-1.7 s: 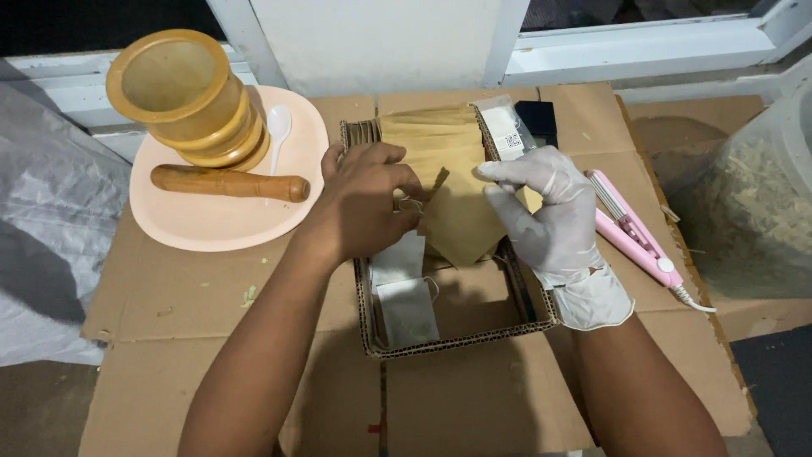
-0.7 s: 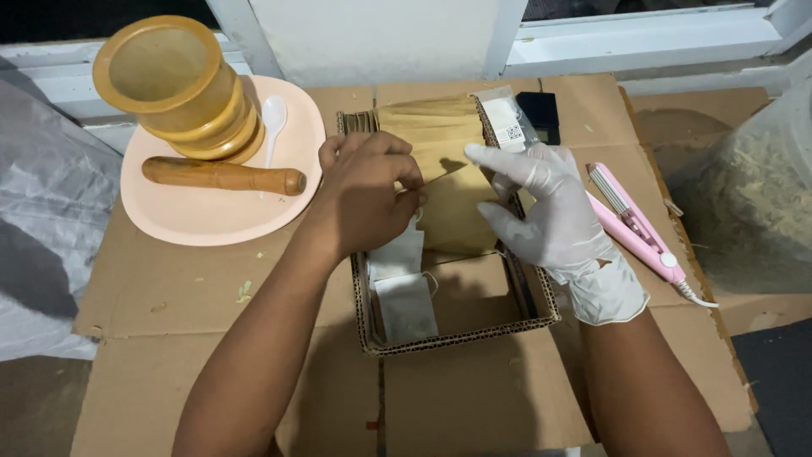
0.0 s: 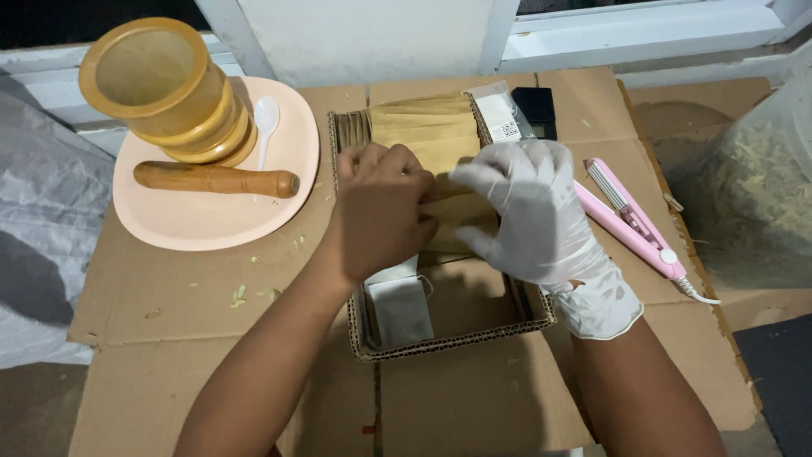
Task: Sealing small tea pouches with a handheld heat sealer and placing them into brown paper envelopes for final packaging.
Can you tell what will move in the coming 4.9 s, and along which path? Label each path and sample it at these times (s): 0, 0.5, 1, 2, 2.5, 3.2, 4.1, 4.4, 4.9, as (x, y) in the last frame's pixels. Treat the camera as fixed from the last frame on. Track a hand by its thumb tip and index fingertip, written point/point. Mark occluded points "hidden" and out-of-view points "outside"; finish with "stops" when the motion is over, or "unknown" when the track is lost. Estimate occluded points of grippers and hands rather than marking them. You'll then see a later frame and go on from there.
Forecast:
brown paper envelope: (452, 221) (450, 218) (445, 221) (441, 226) (437, 234) (443, 219) (447, 217) (443, 216) hidden
left hand: (427, 220)/(422, 203) (421, 224)/(424, 201) (422, 220)/(431, 203) (423, 204)/(421, 198) (422, 217)/(422, 200) (421, 225)/(418, 204) (407, 212)/(411, 181) (400, 207)/(406, 176) (418, 218)/(421, 149)
right hand: (468, 236)/(462, 185) (470, 270)/(475, 267) (470, 245)/(467, 213) (452, 255)/(449, 222) (456, 264)/(450, 246) (464, 275)/(452, 264) (462, 282)/(455, 266) (458, 264)/(445, 256) (456, 219)/(444, 169)

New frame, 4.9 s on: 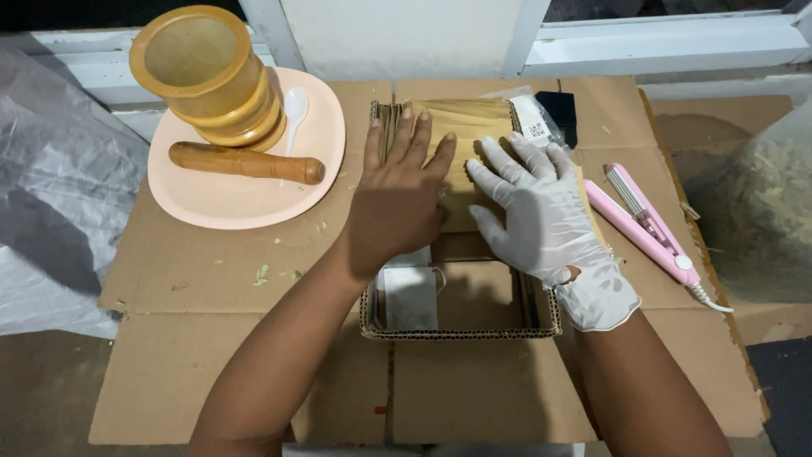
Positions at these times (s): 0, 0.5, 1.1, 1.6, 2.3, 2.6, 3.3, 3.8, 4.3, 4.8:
open cardboard box: (455, 227) (455, 228) (458, 243) stops
left hand: (441, 209)/(449, 142) (438, 215)/(440, 142) (445, 229)/(440, 150) (448, 230)/(438, 149) (445, 231)/(446, 152) (445, 228)/(448, 152) (453, 240)/(454, 152) (450, 232)/(453, 150) (425, 233)/(425, 154) (412, 250)/(413, 222)
right hand: (477, 212)/(470, 163) (475, 218)/(471, 174) (472, 250)/(461, 170) (468, 255)/(465, 172) (463, 236)/(463, 154) (465, 248)/(464, 161) (461, 251)/(464, 163) (461, 249)/(466, 163) (467, 246)/(465, 160) (465, 225)/(460, 189)

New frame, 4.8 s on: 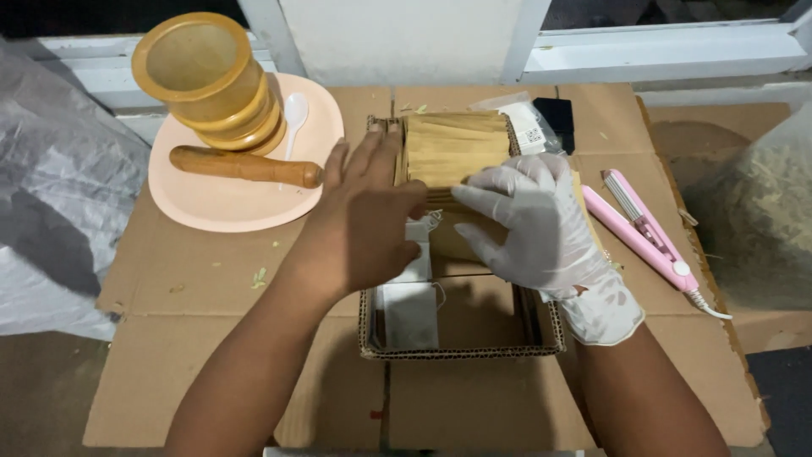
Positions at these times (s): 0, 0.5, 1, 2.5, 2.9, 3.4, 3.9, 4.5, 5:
white tea pouch: (410, 315) (411, 313) (411, 315) (470, 250) stops
left hand: (408, 254)/(409, 226) (401, 279)/(385, 295) (394, 273)/(376, 298) (429, 231)/(433, 210) (386, 243)/(396, 232) (379, 254)/(385, 238) (393, 261)/(401, 238) (451, 245)/(456, 222) (460, 245)/(464, 222)
right hand: (461, 230)/(456, 193) (441, 317)/(429, 302) (440, 314)/(429, 297) (482, 233)/(478, 213) (450, 312)/(439, 303) (445, 312)/(424, 292) (455, 292)/(428, 282) (482, 259)/(488, 244) (486, 248)/(492, 232)

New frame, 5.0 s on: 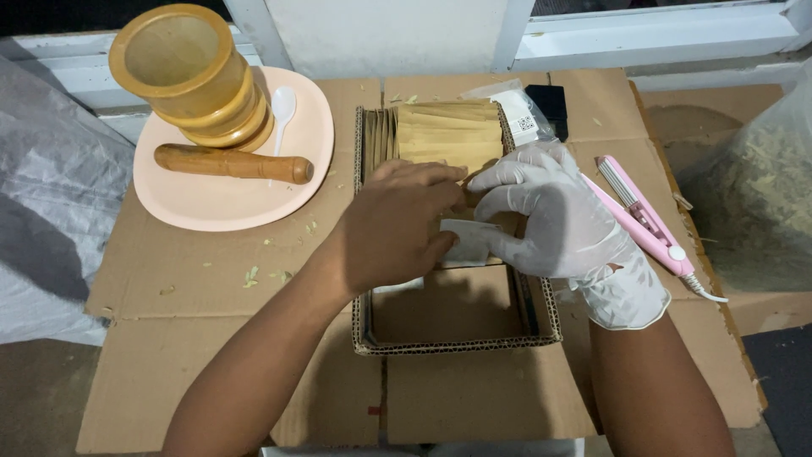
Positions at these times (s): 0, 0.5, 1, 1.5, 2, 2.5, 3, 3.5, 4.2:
left hand: (452, 236)/(455, 212) (453, 240)/(456, 211) (452, 242)/(458, 212) (452, 243)/(456, 208) (449, 239)/(456, 216) (446, 233)/(452, 208) (453, 234)/(456, 211) (537, 208)/(541, 184) (556, 214)/(568, 151)
right hand: (478, 238)/(484, 221) (477, 237)/(479, 218) (474, 237)/(479, 217) (471, 238)/(471, 211) (471, 230)/(468, 201) (472, 221)/(473, 184) (477, 215)/(478, 175) (584, 187)/(589, 181) (570, 198)/(586, 184)

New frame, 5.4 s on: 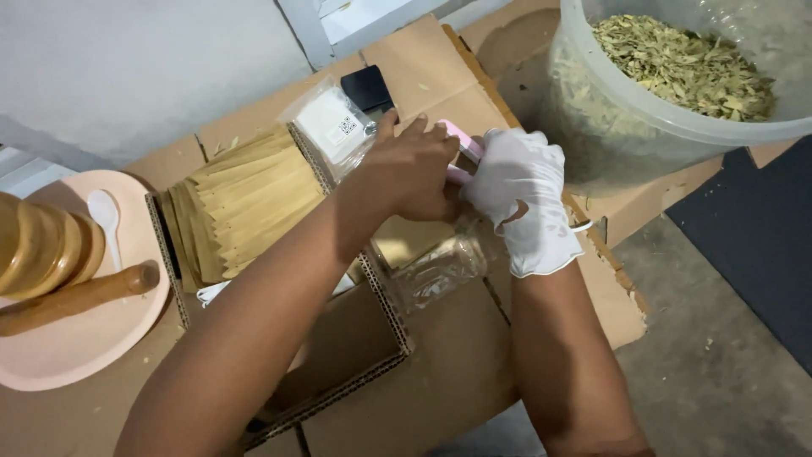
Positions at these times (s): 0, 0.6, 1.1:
pink handheld heat sealer: (475, 157) (414, 166) (196, 374)
left hand: (463, 212)/(459, 147) (403, 237)/(395, 130) (271, 306)/(260, 263)
right hand: (463, 167)/(490, 149) (394, 182)/(409, 129) (318, 280)/(285, 211)

